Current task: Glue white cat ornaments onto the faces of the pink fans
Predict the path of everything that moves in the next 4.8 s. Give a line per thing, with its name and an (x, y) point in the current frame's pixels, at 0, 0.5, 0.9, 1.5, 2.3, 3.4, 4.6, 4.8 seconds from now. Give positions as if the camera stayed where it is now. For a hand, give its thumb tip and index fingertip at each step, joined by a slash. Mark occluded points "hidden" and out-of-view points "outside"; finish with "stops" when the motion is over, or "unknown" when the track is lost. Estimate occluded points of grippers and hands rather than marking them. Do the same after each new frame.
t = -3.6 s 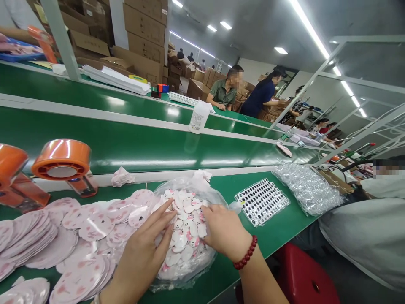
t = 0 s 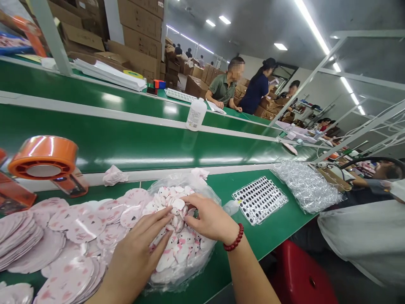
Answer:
left hand: (172, 233)/(176, 218) (172, 223)/(172, 213) (170, 222)/(169, 211) (183, 222)/(182, 209) (176, 212)/(170, 198) (178, 228)/(184, 220) (181, 223)/(182, 215) (175, 221)/(177, 214)
right hand: (186, 218)/(178, 204) (174, 208)/(173, 209) (183, 221)/(184, 212) (175, 219)/(186, 228) (183, 207)/(183, 196) (184, 206)/(178, 229) (191, 211)/(181, 212) (193, 241)/(186, 231)

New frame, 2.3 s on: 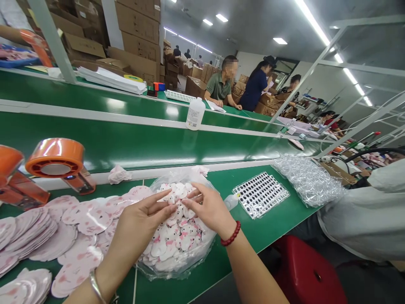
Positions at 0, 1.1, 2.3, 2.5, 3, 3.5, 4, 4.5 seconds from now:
left hand: (175, 205)/(170, 193) (177, 219)/(183, 212) (181, 215)/(182, 208) (175, 214)/(178, 208) (183, 216)/(183, 207) (175, 216)/(178, 204) (178, 222)/(183, 215) (188, 238)/(193, 225)
right hand: (183, 201)/(183, 192) (183, 201)/(179, 222) (190, 204)/(182, 206) (194, 233)/(187, 224) (185, 208)/(179, 219) (193, 215)/(190, 206) (202, 232)/(202, 225) (203, 216)/(198, 206)

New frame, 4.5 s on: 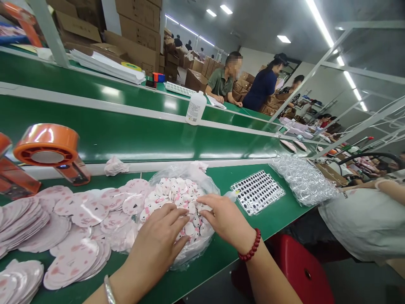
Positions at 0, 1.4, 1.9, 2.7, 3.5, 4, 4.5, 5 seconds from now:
white cat ornament: hidden hidden (186, 214) (179, 202) hidden hidden hidden hidden
left hand: (185, 232)/(190, 220) (193, 212)/(191, 220) (187, 216)/(184, 220) unknown
right hand: (201, 211)/(196, 201) (222, 238)/(215, 237) (192, 227)/(191, 206) (189, 210)/(178, 194) (208, 226)/(223, 212) (211, 208)/(206, 207) (203, 204)/(202, 194) (203, 206)/(200, 200)

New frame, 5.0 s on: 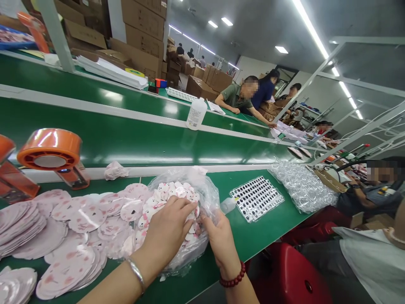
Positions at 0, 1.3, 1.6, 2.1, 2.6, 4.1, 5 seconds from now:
white cat ornament: hidden hidden hidden (196, 203) (181, 211) hidden hidden
left hand: (189, 216)/(197, 208) (178, 226)/(180, 220) (172, 219)/(175, 208) (176, 218)/(179, 215) unknown
right hand: (202, 212)/(200, 206) (193, 206)/(187, 210) (202, 204)/(196, 201) (195, 206)/(196, 203) (179, 215)/(174, 211) (191, 202)/(191, 193) (190, 198)/(186, 197)

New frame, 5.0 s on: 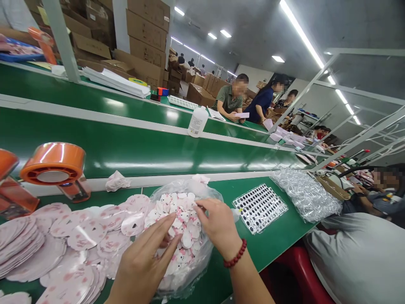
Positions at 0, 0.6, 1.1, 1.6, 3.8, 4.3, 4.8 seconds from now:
left hand: (175, 240)/(180, 220) (181, 248)/(186, 222) (176, 234)/(179, 216) (176, 231)/(172, 208) unknown
right hand: (194, 209)/(190, 208) (180, 235)/(178, 230) (179, 227)/(174, 224) (191, 221)/(187, 203) (189, 261)/(187, 243) (186, 252)/(184, 247) (187, 245)/(185, 245)

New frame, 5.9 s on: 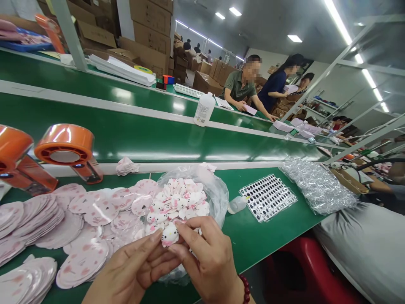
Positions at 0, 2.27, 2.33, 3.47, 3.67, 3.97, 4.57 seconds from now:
white cat ornament: hidden hidden hidden hidden (157, 233) (160, 231) (172, 223)
left hand: (163, 238)/(170, 239) (157, 256)/(156, 233) (160, 249)/(159, 229) (164, 230)/(165, 221) (155, 251)/(158, 242) (157, 245)/(156, 244) (170, 224)/(170, 240)
right hand: (176, 243)/(176, 224) (186, 220)/(179, 207) (185, 221)/(177, 208) (180, 230)/(178, 218) (162, 251)/(165, 240) (175, 233)/(173, 234) (174, 232)/(171, 216)

